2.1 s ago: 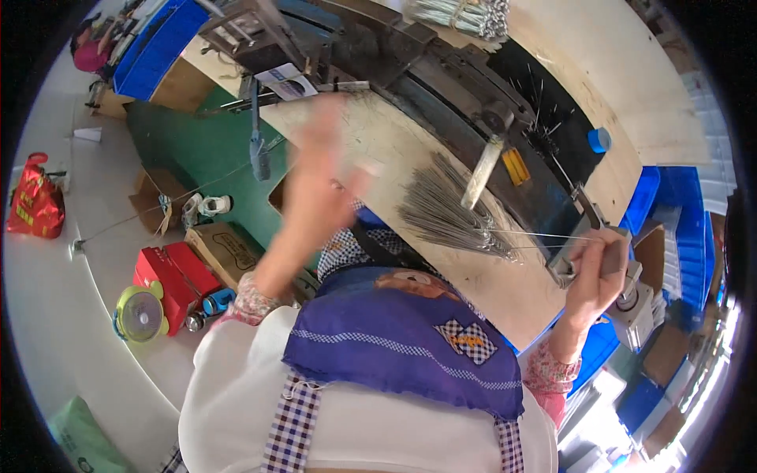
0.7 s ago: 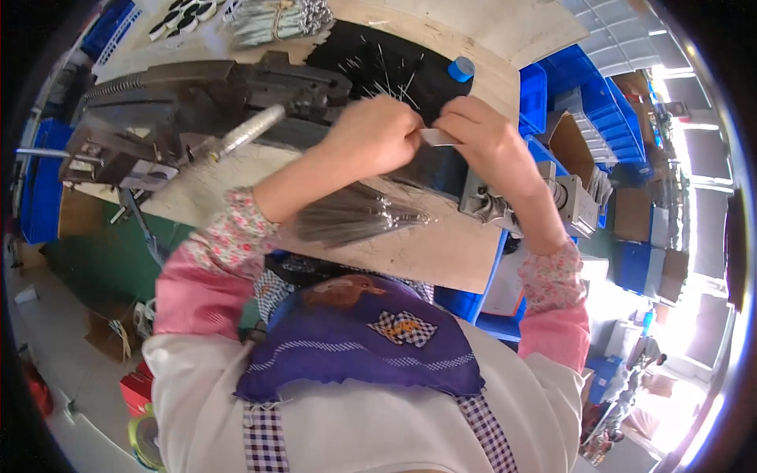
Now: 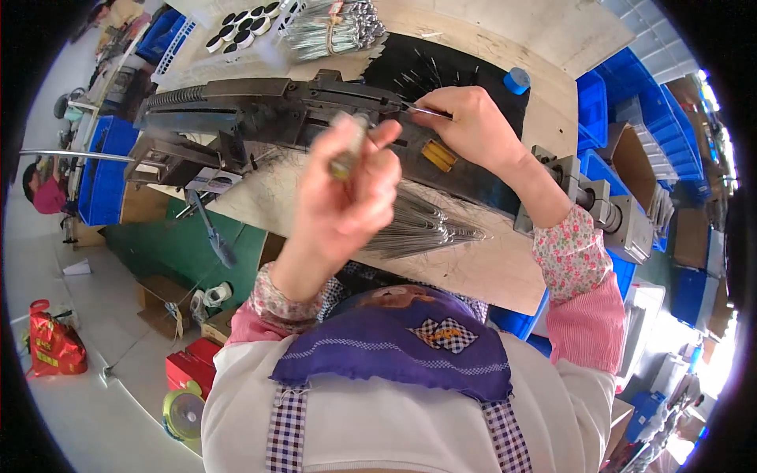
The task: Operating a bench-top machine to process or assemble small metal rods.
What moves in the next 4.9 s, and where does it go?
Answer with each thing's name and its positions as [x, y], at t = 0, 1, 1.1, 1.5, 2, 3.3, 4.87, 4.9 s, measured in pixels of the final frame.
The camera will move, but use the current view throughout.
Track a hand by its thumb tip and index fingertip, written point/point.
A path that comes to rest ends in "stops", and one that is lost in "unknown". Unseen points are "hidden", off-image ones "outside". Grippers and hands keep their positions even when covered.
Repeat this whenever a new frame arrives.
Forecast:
small yellow trough holder: [439, 155] [511, 222] [529, 219] [421, 116] [447, 122] [424, 113] [440, 161] [440, 161]
flat gray metal plate: [431, 114] [542, 209] [535, 196] [505, 146] [463, 92] [456, 90] [560, 210] [564, 209]
silver clamp lever handle: [347, 151] [373, 171] stops
thin metal wire rod: hidden [433, 128] [433, 128] hidden hidden hidden [507, 202] [491, 205]
left hand: [362, 128]/[407, 141] [455, 150]/[457, 180] [479, 141]/[476, 168] [437, 124]/[447, 142] [426, 112]/[467, 130] [366, 108]/[423, 115] [281, 225]/[232, 193] [311, 232]/[263, 186]
right hand: [416, 116]/[420, 107] [514, 208]/[526, 206] [531, 200]/[542, 198] [454, 117]/[438, 107] [458, 109]/[448, 101] [468, 109]/[461, 88] [531, 201]/[533, 190] [528, 199]/[531, 187]

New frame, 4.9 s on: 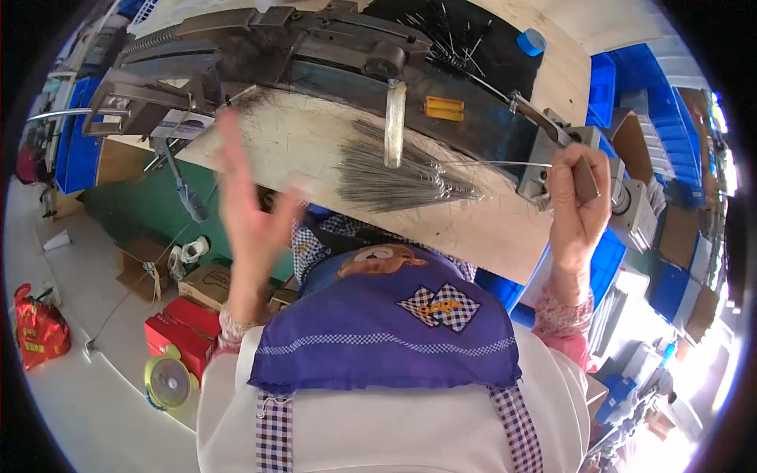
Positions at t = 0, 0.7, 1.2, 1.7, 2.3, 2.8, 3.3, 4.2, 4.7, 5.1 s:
small yellow trough holder: [445, 109] [445, 109] [445, 109] [445, 109] [445, 109] [448, 94] [545, 155] [453, 68] [437, 62] [438, 55]
flat gray metal plate: [584, 180] [479, 99] [474, 81] [467, 63] [429, 48] [508, 92] [581, 156] [478, 42] [452, 55] [452, 43]
silver clamp lever handle: [395, 124] [405, 92] [291, 78] [291, 78] [369, 110] [376, 111] stops
thin metal wire rod: hidden [423, 56] [465, 135] hidden hidden hidden [450, 69] hidden hidden hidden
left hand: [289, 184]/[233, 132] [420, 120]/[429, 150] [443, 143]/[434, 151] [407, 56]/[417, 49] [396, 108]/[402, 101] [231, 105]/[248, 110] [494, 99]/[486, 122] [423, 43]/[479, 72] [365, 45]/[444, 56] [367, 33]/[450, 49]
right hand: [545, 163]/[549, 150] [497, 101]/[485, 78] [475, 50]/[478, 43] [450, 66]/[446, 50] [412, 54]/[411, 45] [459, 95]/[463, 88] [555, 137]/[562, 136] [472, 53]/[456, 49] [475, 65]/[463, 47] [485, 54]/[474, 41]

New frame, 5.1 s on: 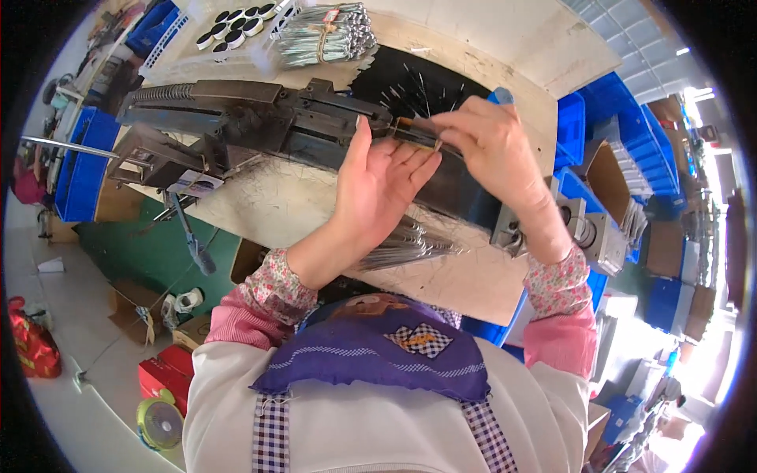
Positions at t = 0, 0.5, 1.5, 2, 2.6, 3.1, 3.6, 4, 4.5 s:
small yellow trough holder: [416, 132] [404, 127] [469, 172] [469, 172] [469, 172] [469, 172] [469, 172] hidden hidden
flat gray metal plate: [427, 124] hidden hidden [398, 242] [405, 146] [429, 142] [456, 139] [397, 126] [394, 132]
silver clamp lever handle: [366, 184] [366, 184] [366, 184] [369, 175] [376, 161] [304, 162] [304, 162] [304, 162] [360, 181]
thin metal wire rod: hidden hidden hidden hidden [325, 126] [407, 238] hidden hidden hidden
left hand: [359, 117]/[425, 128] [360, 113]/[395, 148] [162, 256]/[139, 246] [369, 137]/[345, 101] [345, 172]/[361, 175] [388, 247]/[393, 253] [420, 148]/[418, 146] [353, 182]/[367, 207] [383, 200]/[373, 186]
right hand: [454, 131]/[445, 120] [440, 160]/[431, 134] [518, 267]/[527, 258] [420, 233]/[426, 219] [431, 158]/[432, 153] [438, 117]/[445, 118] [445, 155]/[454, 144] [395, 132]/[399, 120] [413, 137]/[407, 126]

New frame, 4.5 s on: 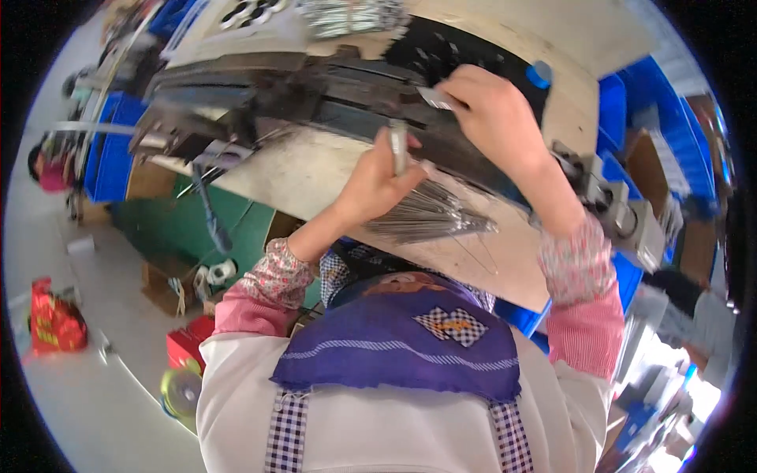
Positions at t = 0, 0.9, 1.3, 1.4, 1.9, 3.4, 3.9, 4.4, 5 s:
small yellow trough holder: hidden hidden [478, 210] [496, 194] [473, 116] hidden hidden hidden hidden
flat gray metal plate: [435, 98] hidden hidden hidden [502, 93] hidden hidden hidden hidden
left hand: [423, 169]/[414, 155] [504, 149]/[500, 176] [462, 108]/[470, 130] [459, 107]/[469, 128] [464, 116]/[476, 139] [382, 75]/[450, 87] [381, 72]/[446, 78] stops
right hand: [455, 104]/[449, 93] [507, 151]/[514, 148] [500, 192]/[504, 189] [517, 176]/[521, 168] [490, 112]/[479, 103] [446, 103]/[441, 99] [435, 102]/[431, 95] stops

